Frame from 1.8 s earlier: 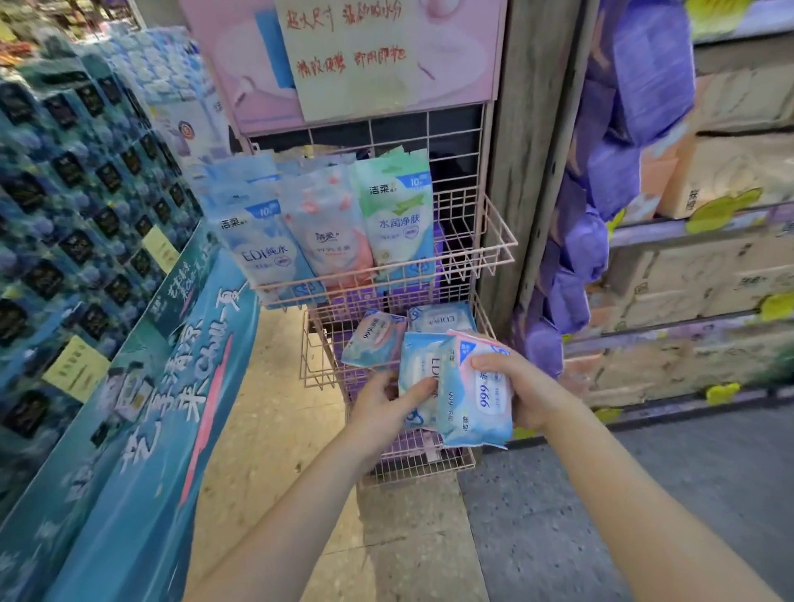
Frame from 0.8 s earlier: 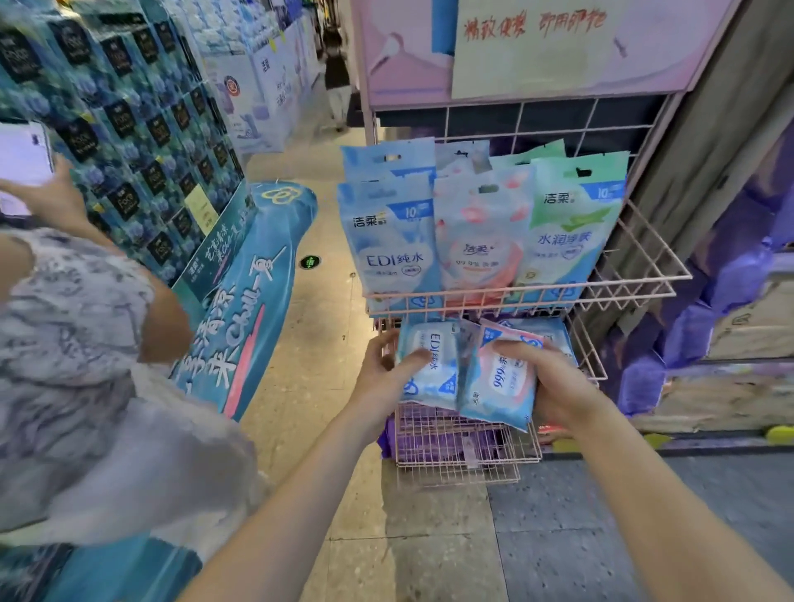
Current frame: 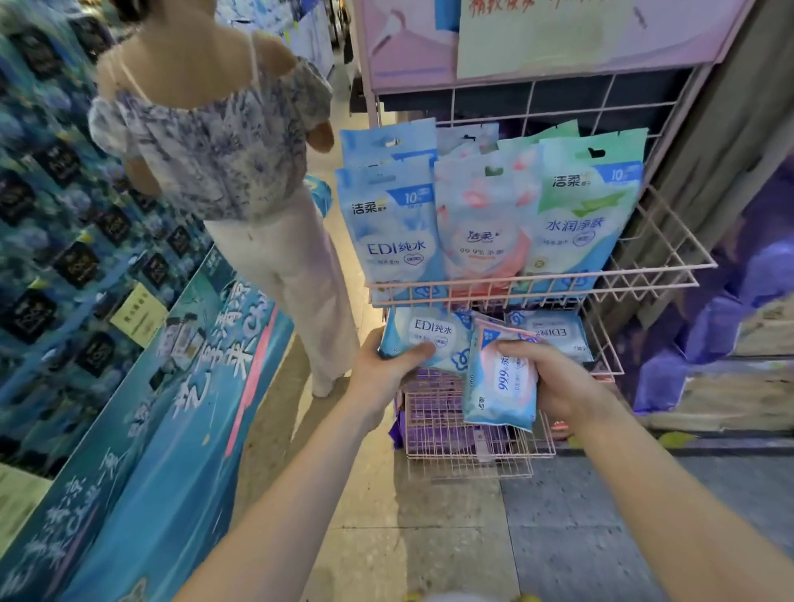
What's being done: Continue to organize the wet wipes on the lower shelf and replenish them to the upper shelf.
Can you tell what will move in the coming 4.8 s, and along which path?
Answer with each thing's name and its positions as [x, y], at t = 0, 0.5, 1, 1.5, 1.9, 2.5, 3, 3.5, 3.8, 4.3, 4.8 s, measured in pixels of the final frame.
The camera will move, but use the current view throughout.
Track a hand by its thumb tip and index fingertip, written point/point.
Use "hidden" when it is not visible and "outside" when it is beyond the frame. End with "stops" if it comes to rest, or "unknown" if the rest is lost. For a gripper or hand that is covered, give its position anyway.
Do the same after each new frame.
small blue EDI wet wipes pack: [428, 338] [423, 329] [422, 306] [428, 301] [419, 299] [419, 298] [418, 295] [418, 294] [418, 296] [418, 295] [425, 302]
small pink and blue 99.9% wipes pack: [502, 376] [495, 361] [503, 377] [503, 379] [493, 380] [491, 395] [507, 402] [496, 413] [503, 411] [504, 382] [517, 385]
left hand: [433, 349]/[410, 334] [426, 354]/[413, 328] [416, 333]/[414, 303] [421, 322]/[385, 290] [415, 330]/[394, 308] [414, 337]/[395, 313] [402, 331]/[400, 302] [403, 330]/[399, 303] [406, 328]/[401, 297] [403, 329]/[402, 293] [415, 336]/[400, 299]
right hand: [497, 350]/[484, 340] [490, 333]/[479, 329] [493, 352]/[488, 342] [489, 355]/[482, 349] [478, 358]/[481, 326] [460, 376]/[459, 379] [477, 393]/[471, 371] [464, 409]/[448, 373] [475, 407]/[465, 353] [478, 378]/[486, 317] [492, 376]/[501, 315]

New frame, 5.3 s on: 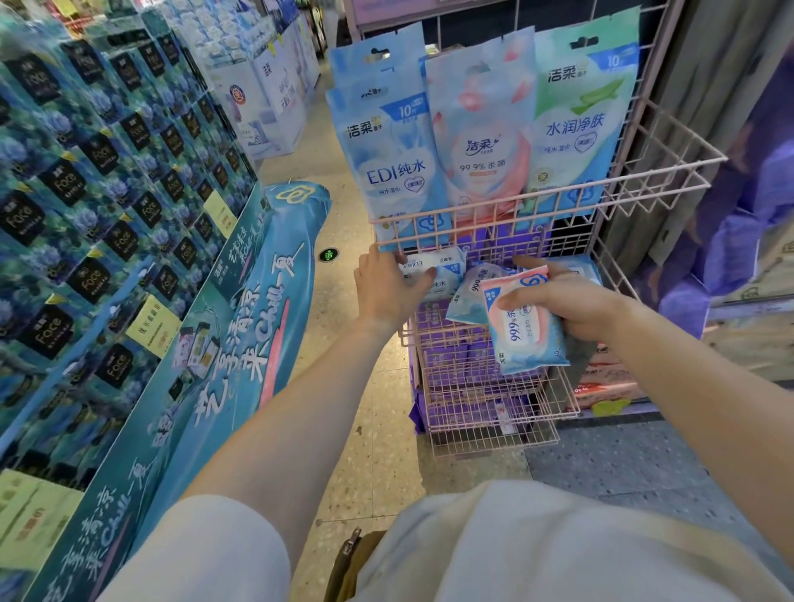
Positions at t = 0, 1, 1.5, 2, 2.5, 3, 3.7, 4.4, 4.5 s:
small pink and blue 99.9% wipes pack: [524, 323] [482, 285] [505, 272] [499, 273] [526, 260] [571, 252] [573, 256] [566, 253] [566, 253]
small blue EDI wet wipes pack: [574, 271] [559, 279] [562, 279] [567, 279] [612, 254] [688, 266] [663, 276] [574, 271] [556, 270]
left hand: [436, 269]/[407, 269] [474, 290]/[462, 266] [509, 263]/[484, 253] [506, 267]/[479, 246] [530, 264]/[508, 264] [575, 257]/[555, 224] [563, 253]/[530, 224] [531, 259]/[501, 269] [519, 269]/[489, 262]
right hand: [500, 306]/[508, 266] [558, 257]/[552, 255] [577, 300]/[571, 254] [572, 304]/[576, 261] [609, 290]/[625, 244] [674, 306]/[700, 260] [646, 315]/[662, 269] [545, 312]/[564, 267] [526, 312]/[549, 269]

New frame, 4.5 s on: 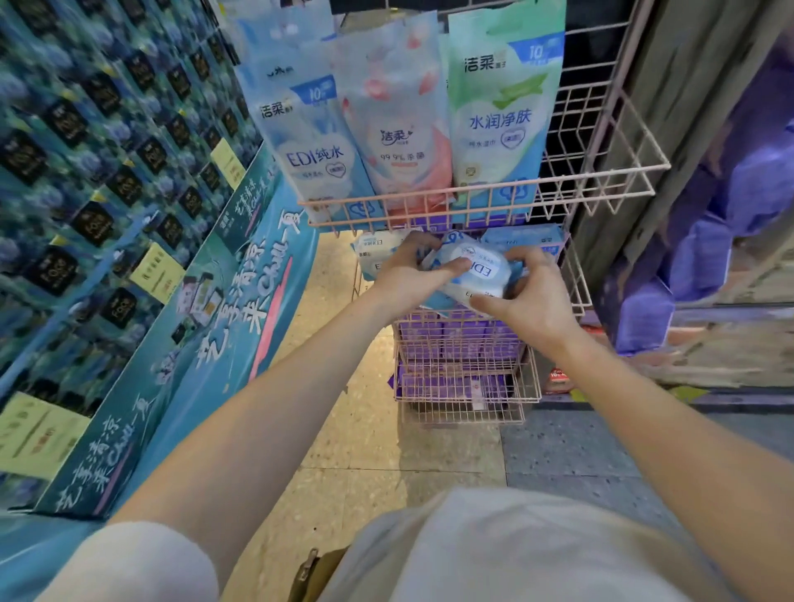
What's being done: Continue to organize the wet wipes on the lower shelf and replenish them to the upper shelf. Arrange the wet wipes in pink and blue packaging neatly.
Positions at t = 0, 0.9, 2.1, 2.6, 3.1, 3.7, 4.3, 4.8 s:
small pink and blue 99.9% wipes pack: [439, 302] [439, 302] [438, 271] [434, 271] [457, 271] [524, 284] [527, 283] [539, 280]
small blue EDI wet wipes pack: [471, 271] [411, 281] [388, 268] [380, 265] [393, 264] [409, 282] [411, 293] [386, 292]
left hand: [466, 259]/[442, 248] [398, 243]/[386, 241] [361, 268]/[344, 248] [348, 261]/[333, 242] [362, 258]/[348, 241] [391, 287]/[366, 265] [387, 273]/[373, 261] [479, 279]/[456, 290]
right hand: [468, 303]/[501, 261] [416, 282]/[427, 271] [424, 279]/[449, 286] [429, 277]/[451, 273] [460, 286]/[464, 274] [518, 286]/[522, 281] [525, 283]/[527, 274] [525, 288]/[536, 281]

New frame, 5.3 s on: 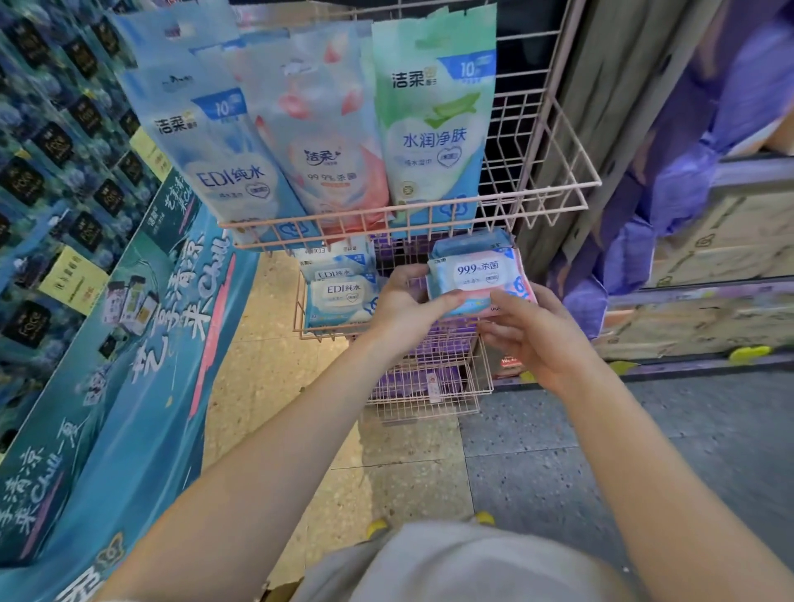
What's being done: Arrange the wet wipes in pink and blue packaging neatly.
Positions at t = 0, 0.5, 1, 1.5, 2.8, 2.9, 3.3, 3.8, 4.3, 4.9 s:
bunch of green wet wipes pouches: [437, 124] [437, 124] [437, 124] [437, 124] [437, 123] [435, 122] [422, 126] [425, 128] [446, 104] [534, 71]
left hand: [459, 299]/[429, 274] [479, 284]/[452, 280] [461, 293]/[439, 283] [469, 292]/[437, 275] [416, 179]/[386, 120] [415, 171]/[388, 111] [413, 175]/[387, 118] [415, 172]/[385, 119] [419, 147]/[398, 75] [507, 126]/[434, 49]
right hand: [492, 295]/[495, 290] [504, 277]/[510, 296] [485, 281]/[507, 293] [493, 296]/[509, 272] [428, 163]/[491, 78] [427, 165]/[465, 91] [423, 163]/[432, 123] [417, 165]/[415, 120] [430, 131]/[464, 59] [515, 89]/[534, 23]

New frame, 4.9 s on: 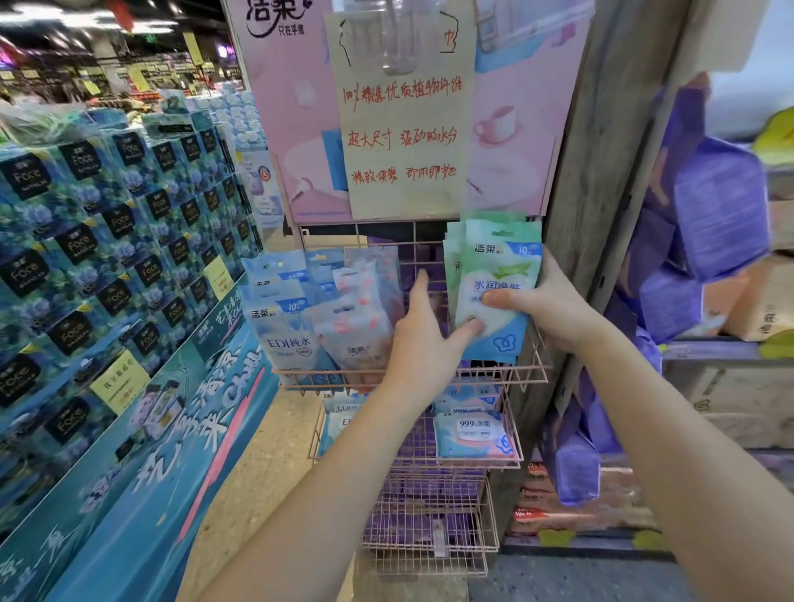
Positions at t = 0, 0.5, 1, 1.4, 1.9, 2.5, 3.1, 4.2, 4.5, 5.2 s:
bunch of green wet wipes pouches: [496, 292] [498, 313] [498, 316] [500, 321] [503, 315] stops
bunch of pink wet wipes pouches: [356, 329] [356, 329] [356, 329] [356, 329] [356, 329] [356, 329] [356, 322] [373, 312] [376, 311] [394, 307]
left hand: [479, 324]/[432, 272] [484, 328]/[474, 289] [485, 336]/[487, 290] [488, 340]/[484, 292] [490, 345]/[454, 288] [489, 346]/[459, 290] [367, 358]/[336, 342] [361, 360]/[354, 323] [363, 355]/[359, 320] [382, 354]/[365, 310]
right hand: [481, 306]/[499, 259] [494, 335]/[492, 287] [491, 336]/[483, 303] [499, 328]/[494, 297] [491, 325]/[506, 292] [503, 313]/[517, 303] [374, 352]/[422, 285] [357, 340]/[381, 298] [354, 336]/[385, 296] [374, 326]/[427, 276]

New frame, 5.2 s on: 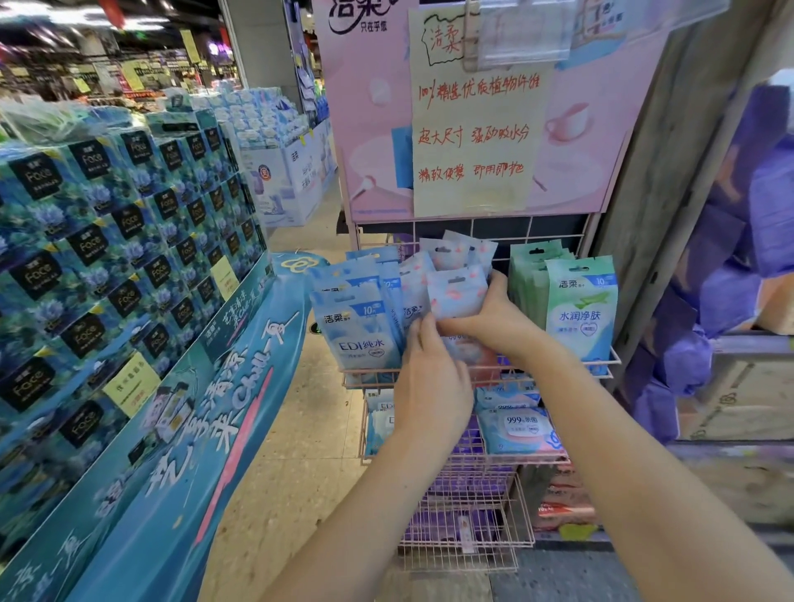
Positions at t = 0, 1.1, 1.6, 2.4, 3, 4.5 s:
bunch of pink wet wipes pouches: [457, 304] [453, 298] [466, 302] [491, 303] [492, 305] [483, 310]
left hand: [449, 352]/[429, 308] [484, 350]/[424, 307] [464, 347]/[422, 304] [452, 303]/[446, 285] [458, 299]/[447, 274] [509, 347]/[449, 301]
right hand: [436, 324]/[481, 273] [437, 324]/[441, 284] [456, 323]/[452, 286] [473, 327]/[470, 278] [476, 329]/[473, 284] [478, 330]/[472, 289]

